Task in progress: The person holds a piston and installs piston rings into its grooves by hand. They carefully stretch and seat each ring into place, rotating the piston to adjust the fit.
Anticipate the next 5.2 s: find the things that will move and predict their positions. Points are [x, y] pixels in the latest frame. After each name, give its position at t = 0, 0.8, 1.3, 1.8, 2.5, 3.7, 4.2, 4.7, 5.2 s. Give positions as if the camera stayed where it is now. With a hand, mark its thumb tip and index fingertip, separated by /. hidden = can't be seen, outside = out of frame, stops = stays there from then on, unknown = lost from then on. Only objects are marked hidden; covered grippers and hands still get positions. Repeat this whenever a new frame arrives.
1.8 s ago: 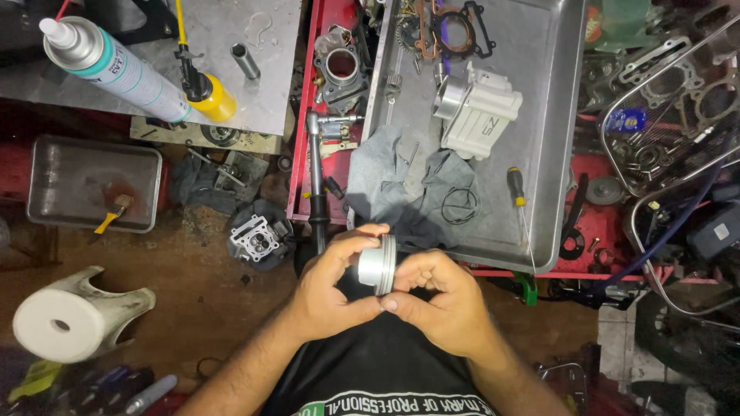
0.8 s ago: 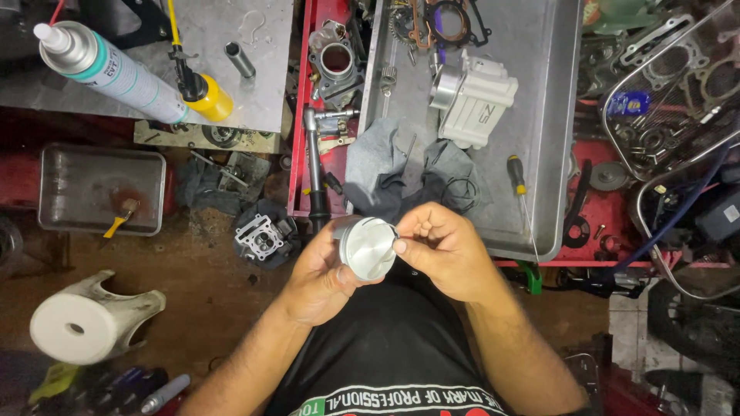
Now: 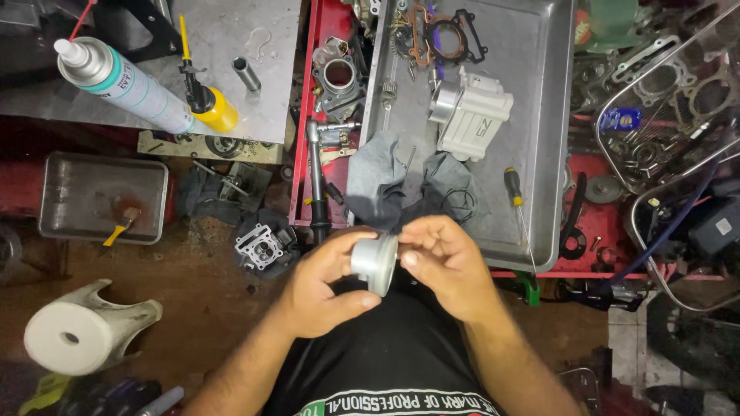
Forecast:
silver piston: [375, 262] [400, 276] [402, 286] [401, 289] [381, 287] [352, 279] [340, 269] [340, 259] [330, 247]
thin dark piston ring: [459, 206] [459, 206] [459, 206] [459, 206] [459, 206] [455, 211] [465, 206] [467, 237] [472, 230]
left hand: [374, 302]/[369, 232] [396, 304]/[395, 261] [396, 310]/[397, 269] [395, 314]/[398, 272] [370, 332]/[362, 247] [367, 313]/[348, 251] [357, 303]/[336, 236] [362, 295]/[343, 228] [328, 278]/[336, 219]
right hand: [407, 258]/[405, 230] [410, 292]/[405, 243] [409, 299]/[408, 255] [410, 307]/[405, 256] [383, 328]/[392, 255] [463, 226]/[470, 238] [473, 222]/[471, 230] [491, 224]/[488, 245] [490, 221]/[480, 239]

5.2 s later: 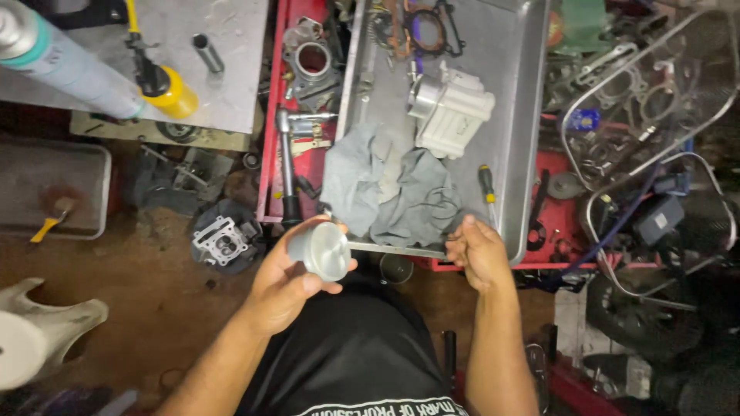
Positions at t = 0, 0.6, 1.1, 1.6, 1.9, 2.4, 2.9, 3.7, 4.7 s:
silver piston: [320, 250] [354, 274] [378, 287] [379, 291] [377, 287] [375, 290] [377, 292] [377, 298] [380, 303]
thin dark piston ring: [453, 225] [407, 239] [404, 258] [412, 264] [420, 263] [426, 275] [431, 286] [432, 296] [437, 298]
left hand: [320, 283]/[324, 219] [366, 303]/[357, 240] [384, 306]/[383, 259] [381, 302]/[387, 270] [375, 320]/[373, 243] [365, 319]/[381, 259] [377, 320]/[376, 258] [376, 325]/[385, 265] [374, 326]/[381, 267]
right hand: [469, 216]/[459, 233] [427, 252]/[417, 255] [389, 302]/[396, 278] [394, 308]/[400, 282] [393, 313]/[406, 280] [384, 323]/[403, 286] [384, 329]/[406, 292] [379, 327]/[404, 304] [386, 335]/[409, 301]

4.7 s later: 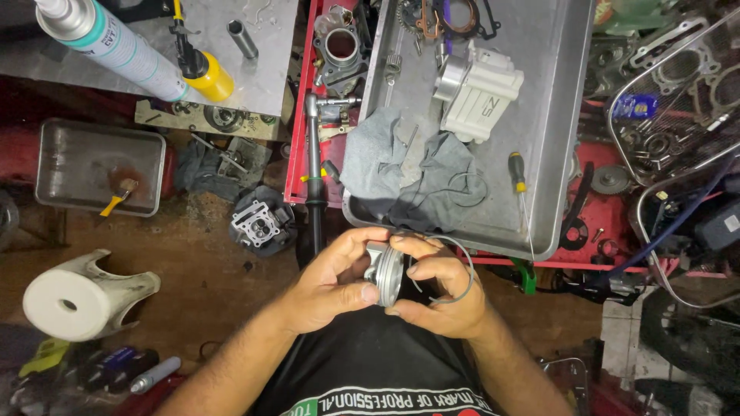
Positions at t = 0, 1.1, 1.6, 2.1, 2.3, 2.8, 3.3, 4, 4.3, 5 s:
silver piston: [385, 273] [365, 257] [357, 250] [355, 242] [348, 240] [353, 239] [352, 249] [363, 233] [361, 236] [360, 253]
thin dark piston ring: [442, 269] [426, 250] [418, 255] [410, 240] [406, 243] [363, 314] [342, 331] [357, 304] [359, 305] [346, 323]
left hand: [374, 292]/[388, 237] [336, 253]/[350, 244] [329, 249]/[345, 236] [328, 247]/[345, 228] [321, 244]/[336, 229] [322, 240]/[340, 224] [317, 245]/[349, 221] [360, 270]/[364, 221] [361, 274]/[357, 228] [357, 297]/[357, 243]
right hand: [391, 308]/[415, 273] [426, 264]/[417, 247] [427, 257]/[425, 252] [438, 255]/[434, 242] [440, 250]/[436, 242] [393, 298]/[393, 292] [368, 313]/[374, 315] [377, 283]/[382, 293] [379, 285]/[384, 294] [371, 298]/[377, 308]

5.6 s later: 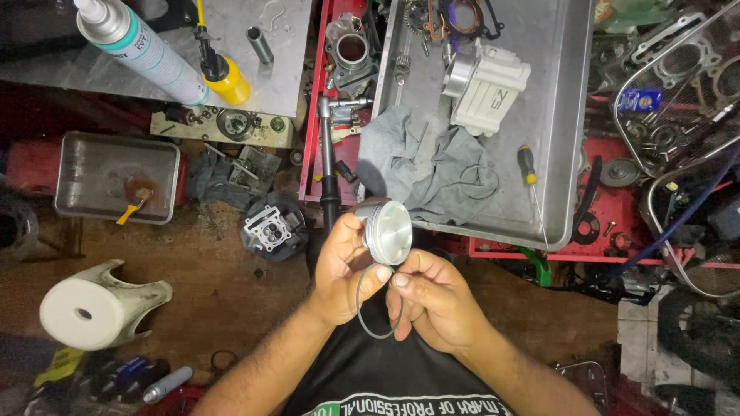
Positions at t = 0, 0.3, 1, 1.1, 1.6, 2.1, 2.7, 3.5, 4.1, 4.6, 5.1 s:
silver piston: [385, 232] [382, 225] [372, 213] [376, 216] [387, 235] [402, 253] [382, 206] [380, 199] [379, 197] [398, 221] [404, 233]
thin dark piston ring: [379, 303] [378, 294] [365, 270] [367, 270] [381, 253] [390, 226] [380, 207] [384, 201] [383, 198] hidden hidden
left hand: [385, 271]/[379, 220] [383, 261]/[378, 216] [374, 238]/[373, 200] [379, 238]/[372, 199] [389, 258]/[390, 227] [391, 259]/[405, 246] [375, 226]/[378, 206] [381, 218]/[377, 199] [383, 212]/[377, 194] [396, 236]/[395, 213] [401, 247]/[405, 225]
right hand: [397, 279]/[399, 288] [395, 272]/[397, 280] [396, 263]/[388, 262] [411, 248]/[410, 231] [391, 225]/[396, 222] [410, 217]/[415, 222] [405, 216]/[399, 218] [401, 221]/[415, 214] [398, 216]/[414, 230] [405, 251]/[405, 187] [409, 268]/[399, 198]

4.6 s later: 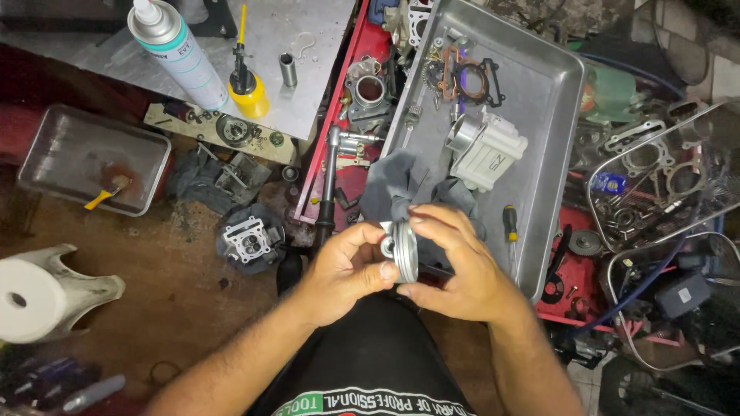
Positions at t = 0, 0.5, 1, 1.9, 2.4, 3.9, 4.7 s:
silver piston: [400, 251] [404, 263] [403, 265] [411, 272] [413, 273] [412, 271] [411, 265]
left hand: [395, 265]/[395, 242] [400, 275]/[404, 255] [404, 287]/[398, 255] [412, 309]/[401, 267] [415, 300]/[403, 260] [413, 292]/[414, 258] [421, 302]/[405, 259]
right hand: [404, 279]/[415, 221] [403, 296]/[406, 230] [405, 305]/[409, 236] [415, 300]/[419, 244] [408, 306]/[422, 249] [406, 299]/[421, 253] [432, 292]/[430, 235]

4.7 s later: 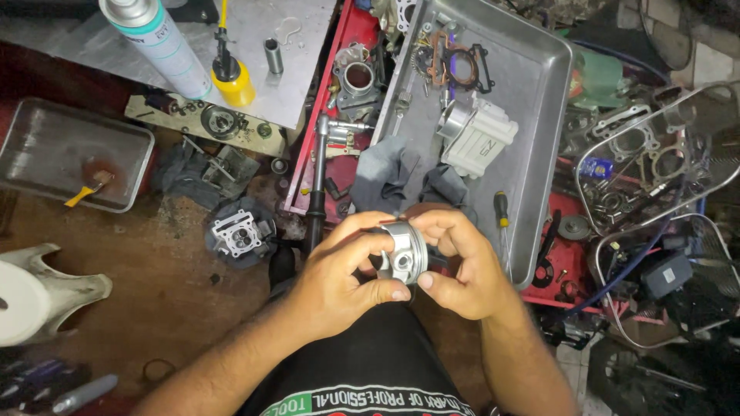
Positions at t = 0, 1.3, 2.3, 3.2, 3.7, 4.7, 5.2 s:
silver piston: [401, 253] [407, 262] [402, 252] [398, 245] [395, 242] [380, 235] [380, 230]
left hand: [412, 290]/[395, 248] [411, 302]/[404, 256] [401, 284]/[394, 245] [397, 273]/[389, 232] [399, 274]/[385, 235] [382, 271]/[372, 230] [382, 264]/[378, 222]
right hand: [423, 280]/[420, 223] [423, 287]/[417, 232] [393, 292]/[401, 221] [398, 289]/[409, 209] [397, 275]/[399, 205] [396, 270]/[390, 197] [407, 266]/[394, 193]

